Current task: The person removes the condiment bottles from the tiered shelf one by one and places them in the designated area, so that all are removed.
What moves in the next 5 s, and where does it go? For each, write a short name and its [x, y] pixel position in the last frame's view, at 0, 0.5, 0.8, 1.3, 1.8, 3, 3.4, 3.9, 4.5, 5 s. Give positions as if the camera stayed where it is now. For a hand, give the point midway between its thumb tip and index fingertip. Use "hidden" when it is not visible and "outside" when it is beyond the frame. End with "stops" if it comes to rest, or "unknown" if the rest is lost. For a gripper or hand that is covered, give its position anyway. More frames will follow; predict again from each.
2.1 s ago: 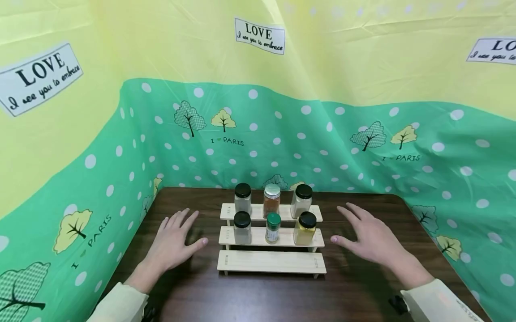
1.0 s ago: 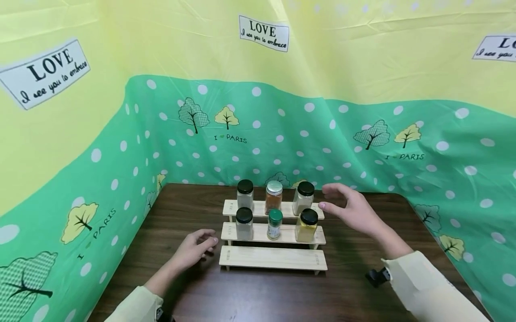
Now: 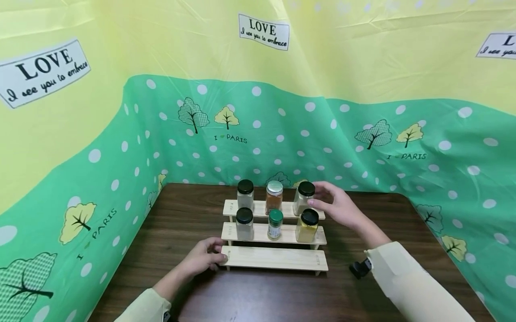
black-lidded jar of cream powder: [304, 198] [304, 198] [303, 198] [304, 198] [304, 198] [340, 204] [341, 213] [340, 218] stops
right hand: [319, 193] [316, 194] [316, 195] [316, 195] [316, 196] [354, 198] [354, 209] [352, 214] [355, 216] [356, 217]

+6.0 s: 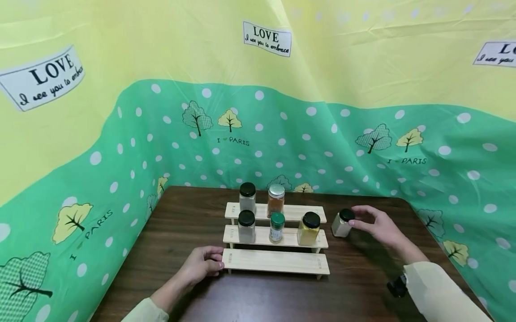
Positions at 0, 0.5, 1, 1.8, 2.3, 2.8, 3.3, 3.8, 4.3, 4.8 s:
silver-lidded jar of red spice: [276, 200] [276, 200] [276, 200] [276, 200] [276, 200] [275, 200] [276, 200] [279, 196] [290, 192] [312, 189]
right hand: [361, 215] [354, 203] [328, 196] [293, 196] [287, 197] [285, 200] [285, 199] [289, 194] [303, 188] [326, 185]

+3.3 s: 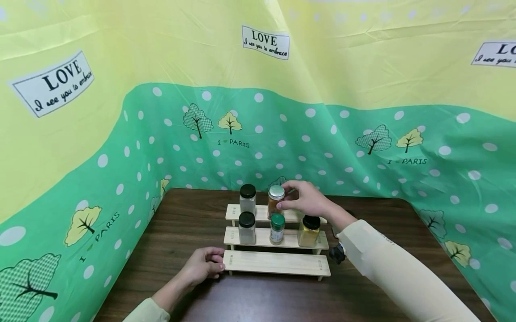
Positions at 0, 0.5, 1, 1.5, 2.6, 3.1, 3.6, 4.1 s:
silver-lidded jar of red spice: [276, 201] [279, 197] [290, 193] [312, 190] [370, 203] [368, 216] [364, 224] [364, 225]
right hand: [285, 200] [289, 195] [303, 189] [326, 186] [386, 198] [383, 213] [379, 220] [378, 221]

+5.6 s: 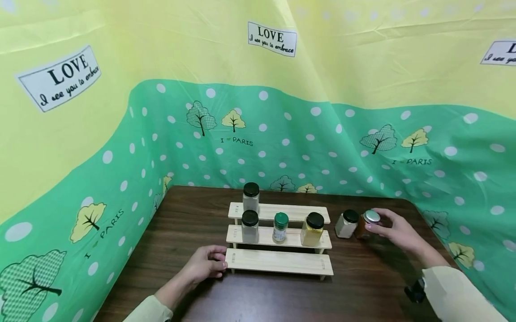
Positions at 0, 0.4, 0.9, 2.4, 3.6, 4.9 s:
black-lidded jar of grayish-white powder: [251, 198] [251, 198] [251, 198] [251, 198] [251, 198] [284, 183]
right hand: [379, 219] [375, 207] [331, 191] [260, 195] [262, 200] [297, 179]

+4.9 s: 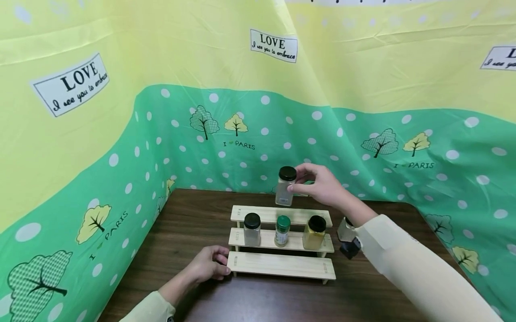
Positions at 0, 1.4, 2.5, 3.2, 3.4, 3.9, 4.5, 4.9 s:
black-lidded jar of grayish-white powder: [285, 186] [388, 199] [391, 227] stops
right hand: [298, 182] [408, 193] [410, 222] [406, 226] [406, 227] [406, 227] [412, 223] [418, 219]

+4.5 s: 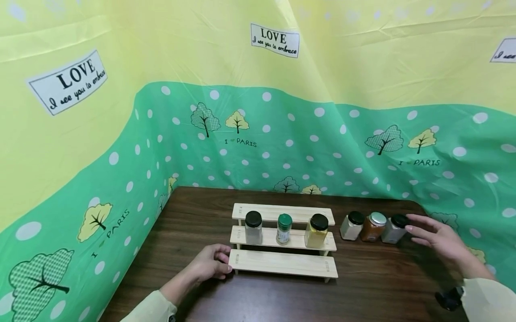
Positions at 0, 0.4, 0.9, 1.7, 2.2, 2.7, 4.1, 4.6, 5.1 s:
black-lidded jar of yellow powder: [316, 231] [316, 231] [316, 231] [316, 231] [316, 231] [316, 231] [316, 232] [331, 231] [352, 237]
right hand: [417, 222] [424, 218] [404, 215] [344, 229] [332, 230] [330, 229] [330, 231] [345, 227] [367, 233]

